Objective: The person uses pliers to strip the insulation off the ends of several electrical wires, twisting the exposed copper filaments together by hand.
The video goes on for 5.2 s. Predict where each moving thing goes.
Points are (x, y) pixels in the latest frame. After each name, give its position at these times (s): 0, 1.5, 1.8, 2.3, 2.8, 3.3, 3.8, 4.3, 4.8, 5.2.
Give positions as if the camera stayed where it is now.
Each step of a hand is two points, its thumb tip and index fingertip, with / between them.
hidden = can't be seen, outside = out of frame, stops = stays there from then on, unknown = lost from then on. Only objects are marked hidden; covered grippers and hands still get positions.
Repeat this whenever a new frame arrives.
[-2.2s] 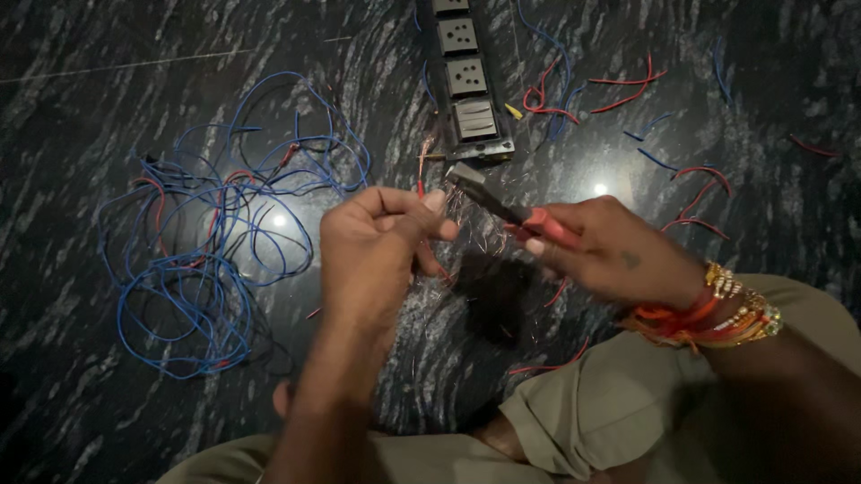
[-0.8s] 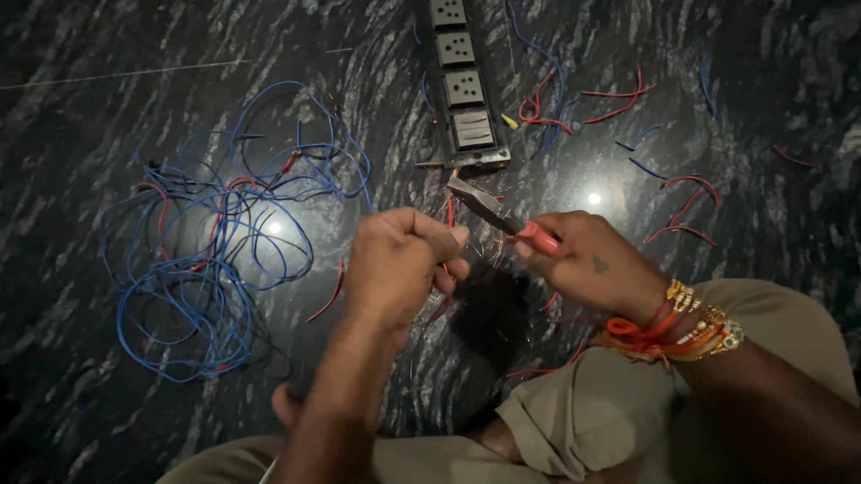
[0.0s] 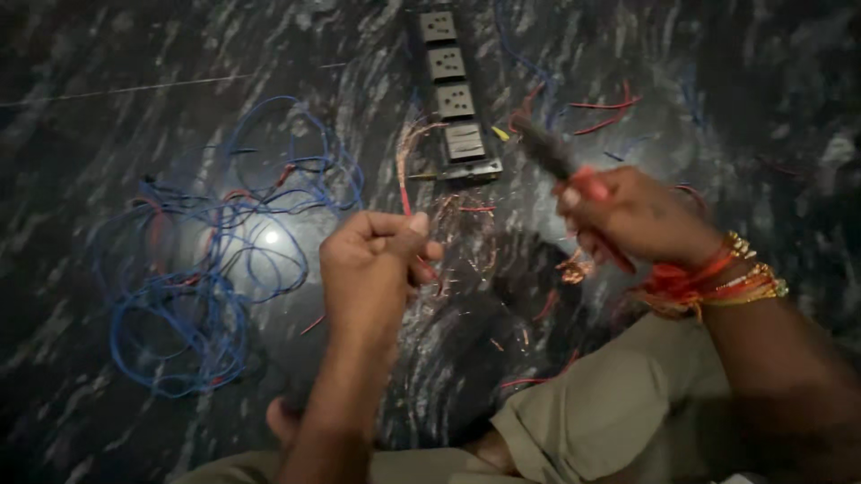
red-handled pliers: (579, 181) (538, 229) (537, 212) (529, 227) (556, 210) (579, 178) (518, 232) (514, 222) stops
red wire with stripped end: (406, 204) (398, 204) (399, 207) (431, 224) (405, 212) (370, 197) (423, 220) (432, 229) stops
left hand: (431, 217)/(425, 225) (414, 213)/(406, 227) (416, 218)/(406, 232) (445, 234)/(436, 245) (422, 222)/(413, 233) (389, 212)/(379, 222) (436, 232)/(423, 245) (446, 239)/(433, 251) stops
right hand: (564, 199)/(563, 218) (559, 259)/(526, 211) (584, 238)/(521, 178) (586, 240)/(506, 185) (606, 249)/(555, 183) (577, 215)/(587, 161) (517, 256)/(508, 255) (518, 254)/(507, 210) (513, 244)/(525, 237) (511, 248)/(510, 227)

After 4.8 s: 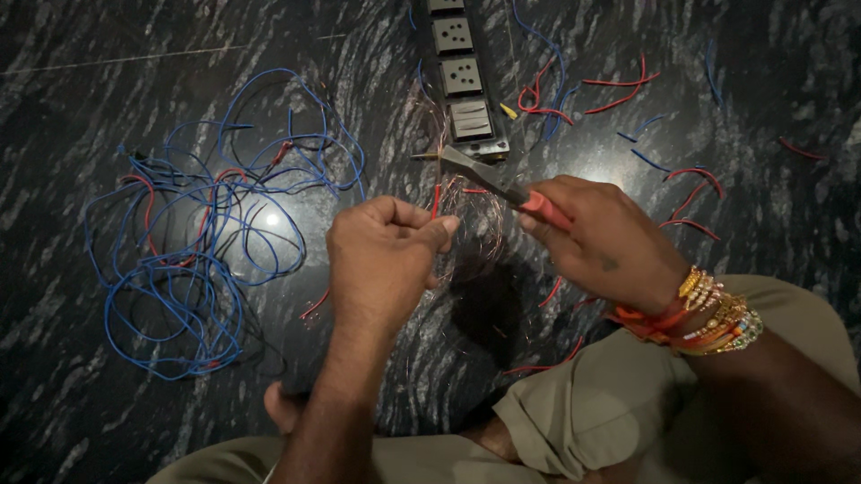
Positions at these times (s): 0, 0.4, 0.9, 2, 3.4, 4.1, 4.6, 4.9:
red-handled pliers: (525, 200) (524, 203) (530, 204) (619, 129) (531, 212) (560, 162) (533, 186) (554, 174)
red wire with stripped end: (436, 204) (435, 205) (443, 203) (497, 250) (332, 173) (376, 178) (410, 190) (401, 185)
left hand: (450, 217)/(435, 231) (451, 219)/(437, 231) (458, 220)/(442, 231) (499, 270)/(483, 274) (356, 175)/(348, 192) (398, 185)/(384, 198) (427, 202)/(415, 216) (418, 194)/(408, 209)
right hand: (521, 223)/(533, 216) (518, 227)/(518, 205) (524, 227)/(548, 226) (600, 161)/(602, 169) (549, 228)/(538, 219) (559, 195)/(563, 128) (566, 227)/(527, 152) (577, 210)/(553, 139)

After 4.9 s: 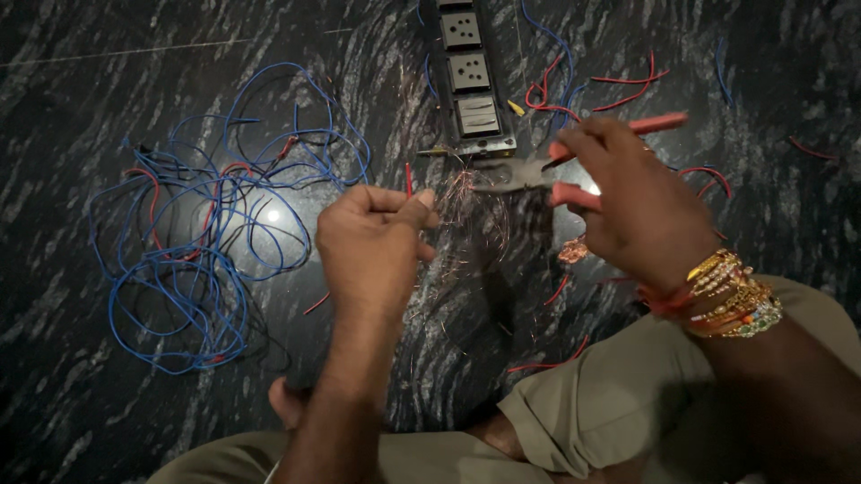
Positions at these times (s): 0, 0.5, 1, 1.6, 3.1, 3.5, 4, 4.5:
red-handled pliers: (562, 173) (532, 191) (531, 208) (543, 192) (545, 201) (570, 182) (530, 208) (535, 211)
red wire with stripped end: (409, 183) (438, 201) (442, 200) (456, 210) (354, 172) (369, 177) (439, 196) (449, 202)
left hand: (426, 193)/(416, 207) (453, 213)/(441, 226) (455, 211)/(442, 226) (468, 225)/(454, 235) (373, 181)/(366, 197) (385, 183)/(376, 195) (454, 209)/(443, 222) (458, 217)/(447, 230)
right hand: (584, 210)/(561, 139) (534, 224)/(523, 178) (533, 231)/(552, 228) (534, 209)/(561, 214) (574, 214)/(553, 202) (604, 226)/(566, 166) (547, 239)/(516, 198) (539, 239)/(565, 248)

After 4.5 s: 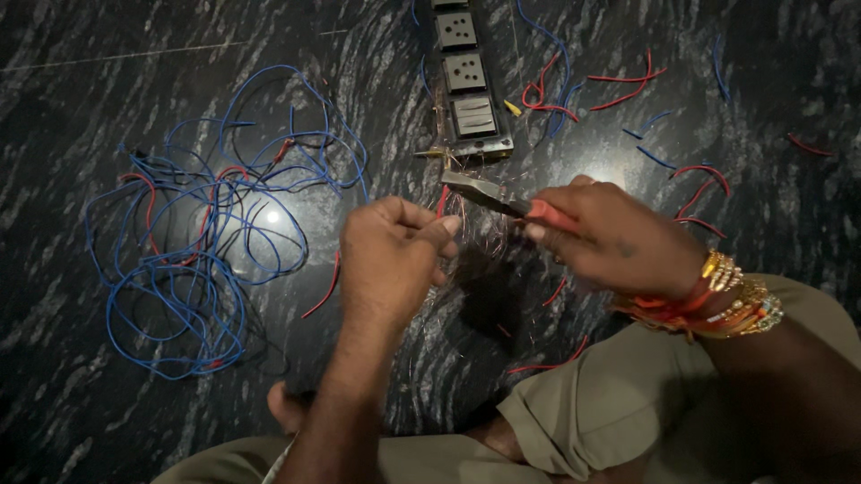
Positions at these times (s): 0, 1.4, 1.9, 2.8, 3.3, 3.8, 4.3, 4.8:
red-handled pliers: (529, 211) (637, 135) (531, 212) (530, 215) (530, 209) (544, 196) (533, 205) (524, 212)
red wire with stripped end: (443, 203) (320, 180) (336, 178) (448, 206) stops
left hand: (452, 218)/(441, 231) (342, 185)/(340, 199) (355, 183)/(352, 197) (457, 220)/(441, 231) stops
right hand: (533, 239)/(560, 248) (618, 151)/(604, 168) (524, 231)/(555, 241) (531, 243)/(529, 249) (532, 239)/(527, 235) (530, 216)/(564, 238) (522, 226)/(548, 234) (509, 231)/(531, 225)

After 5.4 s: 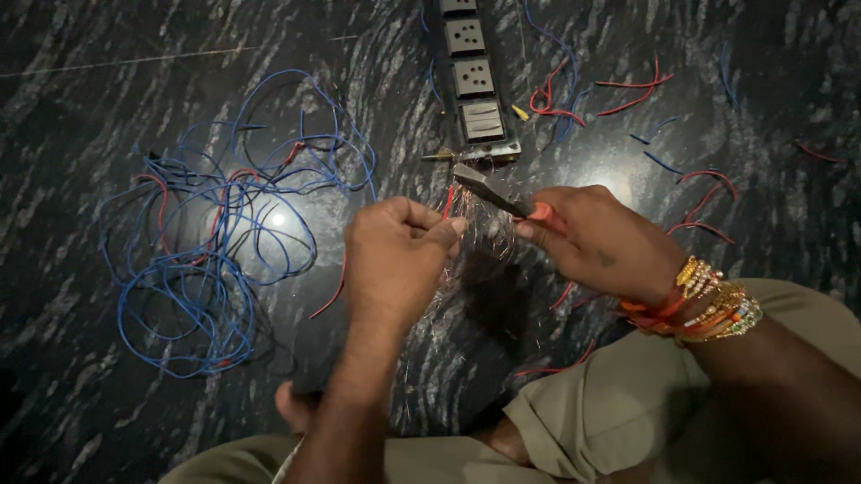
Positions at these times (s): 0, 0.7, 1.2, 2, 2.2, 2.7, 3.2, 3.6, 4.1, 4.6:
red-handled pliers: (531, 214) (533, 211) (585, 161) (537, 269) (573, 248) (645, 155) (635, 172) (653, 190) stops
red wire with stripped end: (448, 206) (445, 208) (442, 203) (263, 157) (104, 195) hidden hidden hidden hidden hidden
bunch of copper strands: (480, 225) (480, 225) (480, 225) (480, 225) (480, 225) (480, 225) (480, 225) (480, 225) (450, 217) (447, 222)
short red insulation piece: (487, 192) (487, 192) (487, 192) (487, 192) (487, 192) (487, 192) (487, 192) (487, 192) (454, 217) (464, 216)
left hand: (459, 221)/(444, 234) (456, 222)/(443, 234) (453, 218)/(440, 235) (292, 163)/(285, 181) (131, 243)/(118, 246) unknown
right hand: (520, 231)/(549, 236) (519, 226)/(556, 237) (562, 167)/(591, 203) (543, 292)/(551, 279) (569, 267)/(593, 266) (626, 182)/(656, 180) (616, 207)/(653, 173) (496, 219)/(523, 178) (446, 276)/(438, 256) (463, 289)/(432, 267)

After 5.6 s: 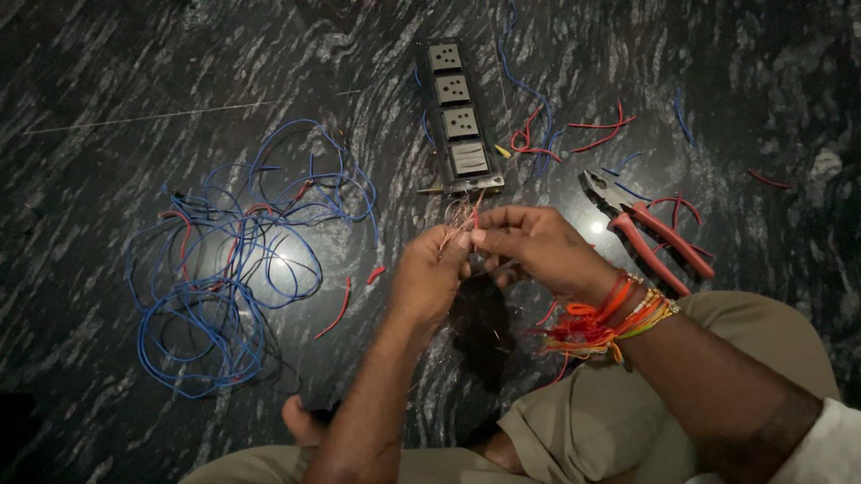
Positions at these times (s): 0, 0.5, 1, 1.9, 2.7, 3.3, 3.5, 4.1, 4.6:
bunch of copper strands: (455, 231) (426, 226) (405, 212) (384, 212) (392, 228) (428, 271) (442, 287) (442, 235) (414, 261)
short red insulation piece: (475, 221) (485, 233) (547, 218) (685, 185) stops
left hand: (467, 237)/(474, 249) (436, 224)/(445, 238) (409, 212)/(423, 224) (387, 205)/(405, 216) (394, 215)/(415, 225) (419, 215)/(452, 242) (443, 234)/(465, 239) (409, 200)/(450, 234) (323, 204)/(365, 225)
right hand: (484, 237)/(477, 236) (500, 244)/(495, 227) (669, 166)/(686, 144) (552, 228)/(560, 241) (456, 280)/(463, 279) (444, 287)/(421, 218) (443, 302)/(416, 221) (461, 238)/(453, 217) (443, 272)/(440, 252)

